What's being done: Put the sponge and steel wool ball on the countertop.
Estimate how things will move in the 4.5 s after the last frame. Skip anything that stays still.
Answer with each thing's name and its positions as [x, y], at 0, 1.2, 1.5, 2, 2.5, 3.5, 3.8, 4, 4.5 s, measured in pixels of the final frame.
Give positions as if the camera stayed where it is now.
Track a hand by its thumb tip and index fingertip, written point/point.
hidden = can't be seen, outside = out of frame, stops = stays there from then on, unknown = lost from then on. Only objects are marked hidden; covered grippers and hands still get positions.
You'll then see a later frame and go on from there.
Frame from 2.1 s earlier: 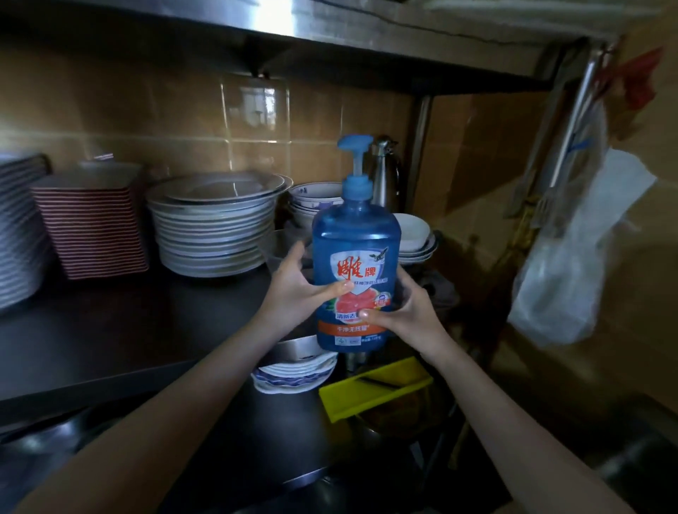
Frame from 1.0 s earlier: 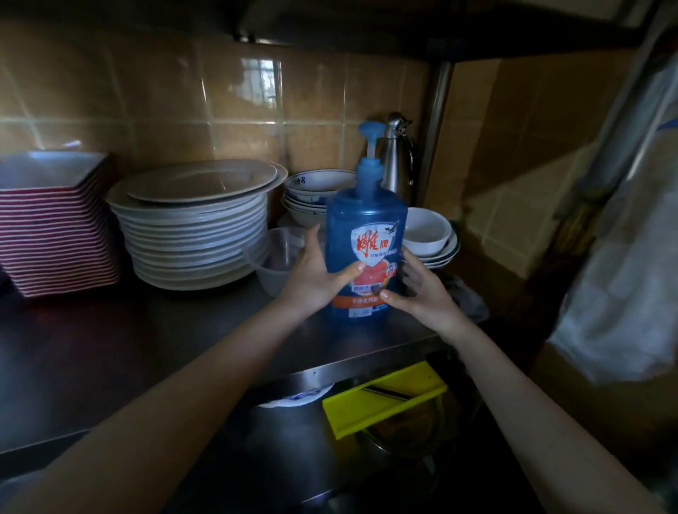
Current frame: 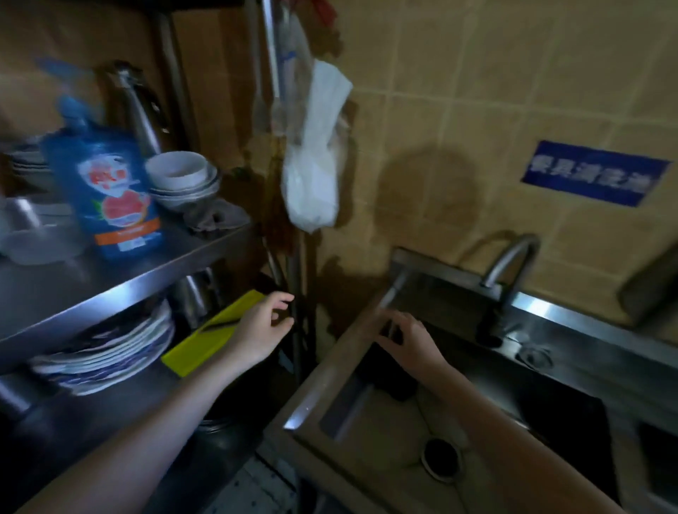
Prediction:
steel wool ball: [396, 382] [396, 382] [396, 382] [403, 386] [411, 402] [457, 415] [448, 408] [440, 402] [418, 374]
dark rectangular sponge: hidden [530, 450] [530, 450] [530, 450] [530, 450] [524, 469] [509, 479] [498, 490] [473, 435]
left hand: [291, 319]/[293, 300] [409, 383]/[412, 368] [400, 386]/[409, 370] [390, 386]/[413, 369] [407, 405]/[419, 386] [455, 420]/[468, 399] [445, 412]/[458, 390] [437, 408]/[450, 383] [414, 384]/[427, 352]
right hand: [379, 335]/[378, 308] [469, 415]/[471, 394] [458, 424]/[457, 405] [459, 434]/[460, 416] [488, 464]/[487, 442] [515, 446]/[531, 438] [509, 460]/[520, 444] [497, 463]/[512, 449] [484, 429]/[495, 403]

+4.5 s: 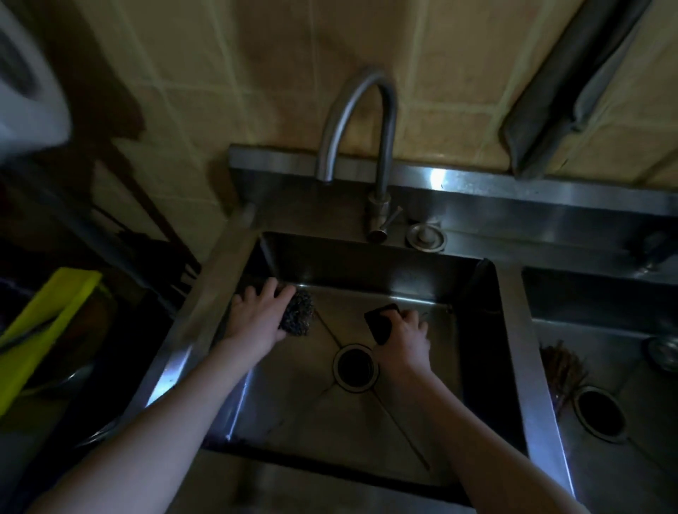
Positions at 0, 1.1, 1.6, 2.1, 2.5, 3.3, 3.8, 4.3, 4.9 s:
steel wool ball: [291, 313] outside hidden hidden hidden hidden hidden hidden hidden
dark rectangular sponge: [385, 323] outside [178, 493] [178, 493] [178, 493] [178, 493] [178, 493] [178, 493] [195, 486]
left hand: [285, 331]/[292, 284] outside unknown
right hand: [376, 345]/[385, 310] outside outside outside outside outside outside/[147, 505] [182, 496]/[185, 490] [209, 480]/[192, 477]

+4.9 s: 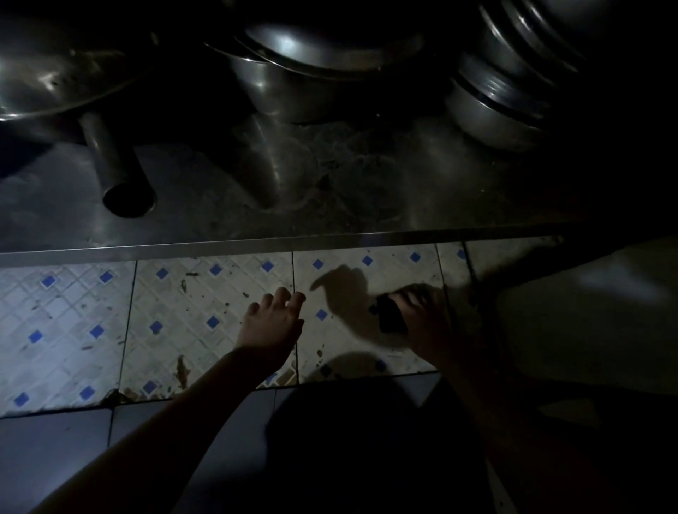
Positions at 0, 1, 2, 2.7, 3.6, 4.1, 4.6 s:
dark rectangular sponge: [394, 314] hidden hidden [404, 406] [404, 406] [404, 406] [379, 366]

